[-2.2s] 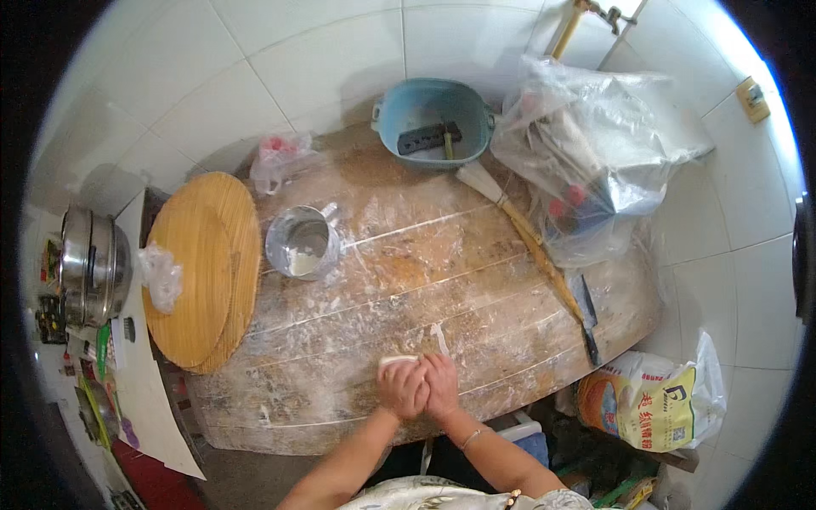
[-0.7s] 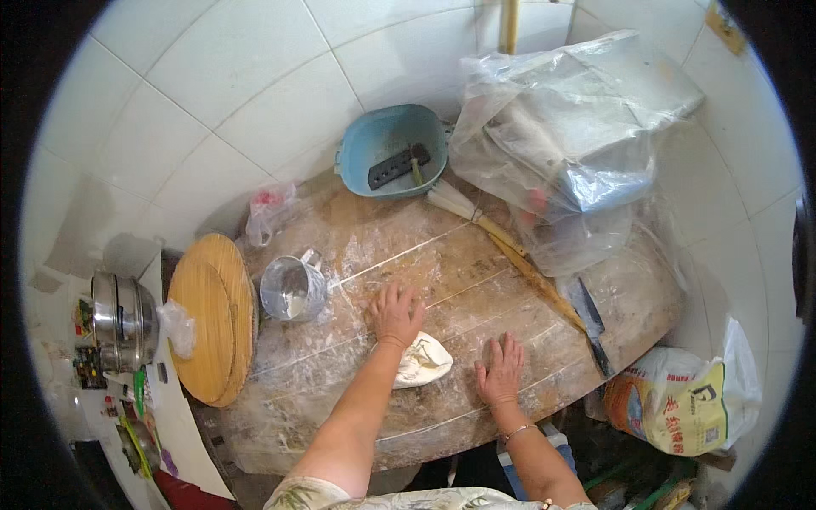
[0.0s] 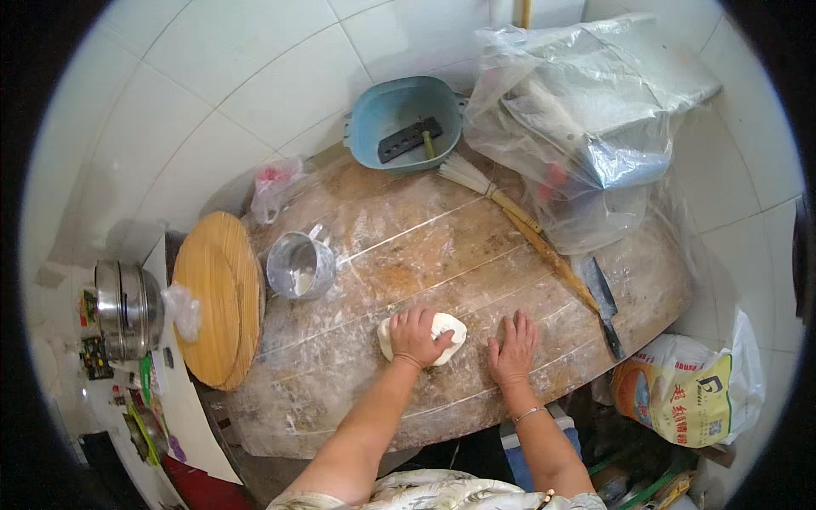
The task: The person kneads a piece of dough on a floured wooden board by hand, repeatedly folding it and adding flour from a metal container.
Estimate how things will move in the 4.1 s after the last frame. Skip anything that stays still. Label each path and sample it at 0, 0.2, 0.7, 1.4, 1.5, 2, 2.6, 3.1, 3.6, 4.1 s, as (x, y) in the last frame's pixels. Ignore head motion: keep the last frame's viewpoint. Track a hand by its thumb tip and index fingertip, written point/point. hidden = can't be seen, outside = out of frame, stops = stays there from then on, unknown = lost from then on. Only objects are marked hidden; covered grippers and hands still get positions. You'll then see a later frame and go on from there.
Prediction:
white dough lump: (422, 337) (422, 323) (425, 344) (432, 304) (434, 313) (409, 336) (412, 352) (410, 329) (407, 353) (412, 329)
left hand: (450, 329)/(434, 310) (440, 294)/(429, 294) (470, 345)/(460, 324) (438, 286)/(433, 263) (427, 309)/(414, 283) (417, 305)/(399, 296) (435, 366)/(424, 343) (414, 294)/(410, 290) (437, 354)/(423, 335) (442, 301)/(427, 291)

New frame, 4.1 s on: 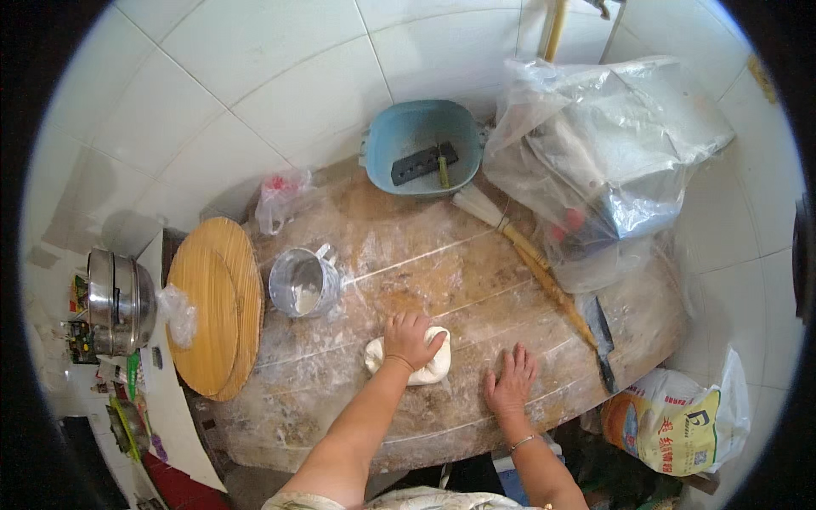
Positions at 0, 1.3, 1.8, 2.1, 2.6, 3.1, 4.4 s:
white dough lump: (411, 357) (414, 341) (398, 359) (408, 369) (408, 400) (407, 361) (403, 367)
left hand: (442, 332)/(428, 320) (454, 313)/(445, 297) (391, 352)/(377, 340) (405, 357)/(387, 336) (418, 409)/(402, 388) (397, 332)/(397, 331) (402, 345)/(402, 343)
right hand: (489, 372)/(507, 352) (488, 363)/(505, 343) (494, 362)/(507, 343) (455, 344)/(452, 335) (418, 398)/(417, 380) (419, 332)/(419, 333) (404, 348)/(412, 342)

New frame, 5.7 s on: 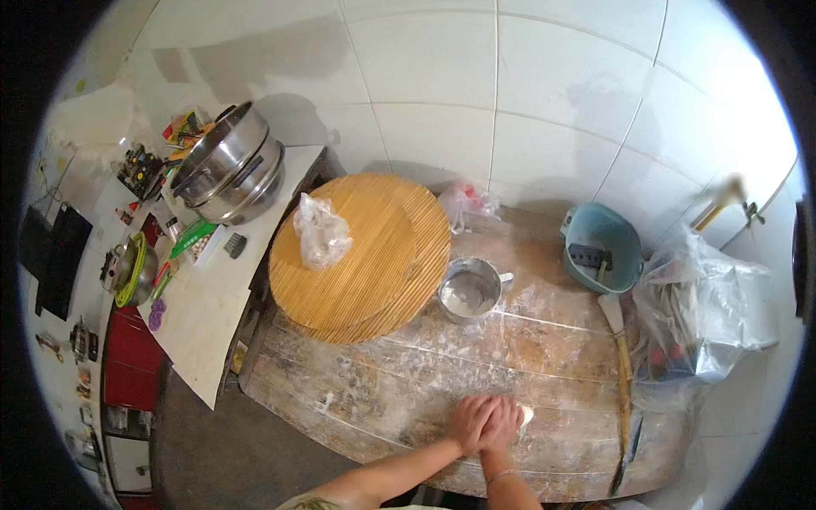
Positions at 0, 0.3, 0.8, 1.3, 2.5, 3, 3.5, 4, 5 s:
white dough lump: (502, 416) (504, 390) (488, 398) (486, 412) (476, 423) (488, 404) (476, 405) (464, 423) (465, 408)
left hand: (500, 426)/(498, 398) (512, 369)/(502, 347) (482, 384)/(470, 381) (508, 401)/(502, 382) (480, 410)/(480, 400) (496, 392)/(493, 378) (469, 384)/(458, 387) (462, 405)/(463, 389) (459, 370)/(467, 372)
right hand: (483, 409)/(494, 398) (501, 361)/(508, 355) (560, 367)/(549, 369) (521, 392)/(506, 389) (481, 407)/(483, 401) (481, 388)/(486, 384) (528, 377)/(522, 378) (474, 393)/(477, 389) (487, 379)/(484, 380)

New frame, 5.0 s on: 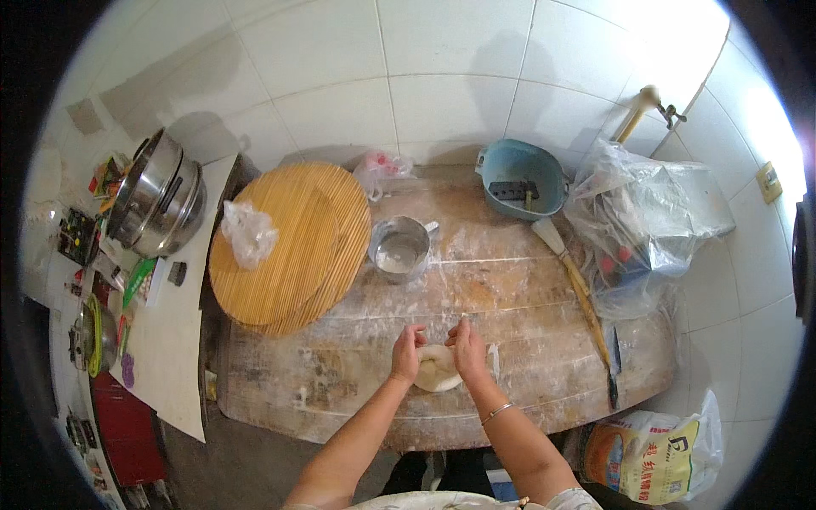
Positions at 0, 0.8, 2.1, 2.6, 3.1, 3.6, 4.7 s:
white dough lump: (436, 367) (432, 364) (439, 369) (441, 415) (463, 346) (468, 321) (468, 337)
metal flour cup with handle: (399, 249) (399, 249) (399, 249) (399, 249) (399, 249) (399, 249) (425, 301)
left hand: (417, 332)/(427, 332) (433, 328)/(428, 324) (427, 371)/(414, 357) (416, 407)/(413, 404) (454, 348)/(448, 330) (456, 301)/(456, 297) (419, 323)/(418, 314)
right hand: (446, 333)/(446, 336) (433, 327)/(437, 335) (458, 376)/(461, 353) (466, 393)/(468, 390) (473, 348)/(478, 329) (479, 302)/(479, 297) (480, 357)/(491, 321)

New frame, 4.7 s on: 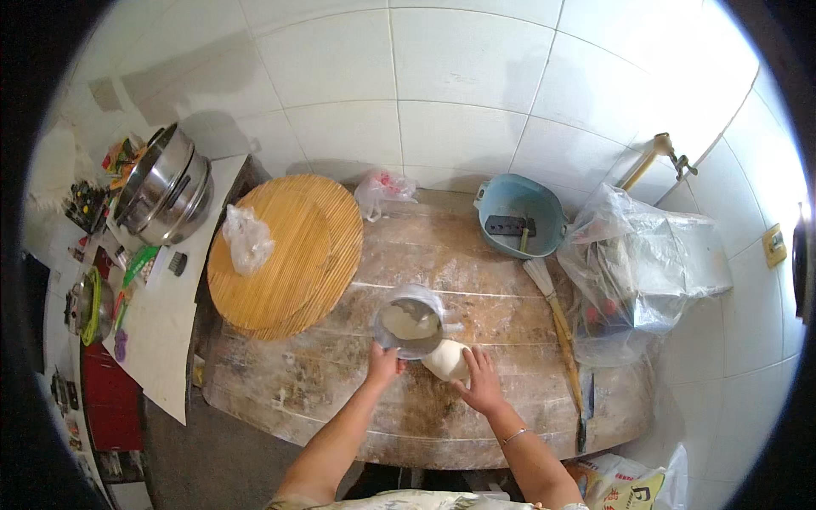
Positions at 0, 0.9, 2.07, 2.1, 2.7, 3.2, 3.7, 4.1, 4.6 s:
white dough lump: (447, 361) (473, 376) (456, 362) (456, 362) (477, 335) (499, 311) (434, 371) (431, 402) (441, 370)
metal flour cup with handle: (409, 323) (459, 345) (403, 259) (405, 260) (425, 246) stops
left hand: (403, 340)/(404, 331) (427, 365)/(410, 333) (392, 278)/(392, 275) (389, 278)/(389, 275) (439, 331)/(425, 307) (466, 291)/(467, 271) (417, 367)/(421, 353) (440, 415)/(443, 401) (455, 338)/(454, 337)
right hand: (456, 382)/(472, 349) (438, 349)/(439, 346) (459, 366)/(473, 346) (450, 370)/(466, 348) (489, 315)/(500, 306) (498, 307)/(516, 288) (441, 388)/(443, 358) (449, 405)/(456, 391) (463, 337)/(465, 334)

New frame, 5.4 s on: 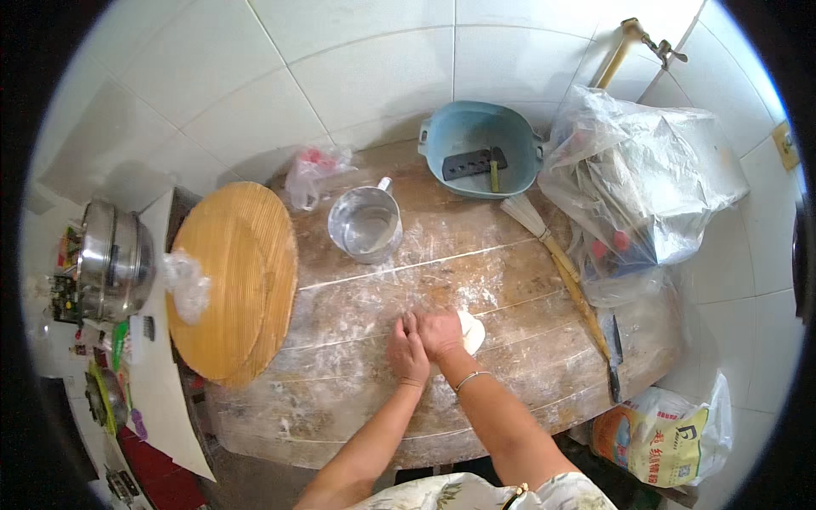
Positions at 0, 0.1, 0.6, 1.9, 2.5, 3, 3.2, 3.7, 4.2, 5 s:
white dough lump: (451, 334) (458, 329) (457, 368) (458, 366) (457, 341) (446, 375) (451, 373) (458, 352) (452, 394) (467, 334)
left hand: (418, 332)/(408, 317) (423, 344)/(412, 330) (453, 345)/(449, 333) (456, 351)/(453, 332) (465, 311)/(457, 297) (465, 393)/(460, 371) (458, 393)/(455, 371) (469, 324)/(464, 312) (463, 406)/(464, 385) (468, 331)/(466, 312)
right hand: (411, 321)/(420, 324) (421, 306)/(417, 313) (468, 319)/(469, 323) (448, 354)/(453, 338) (450, 315)/(456, 310) (455, 391)/(460, 371) (451, 391)/(454, 372) (459, 336)/(468, 321) (460, 415)/(470, 392) (473, 337)/(476, 314)

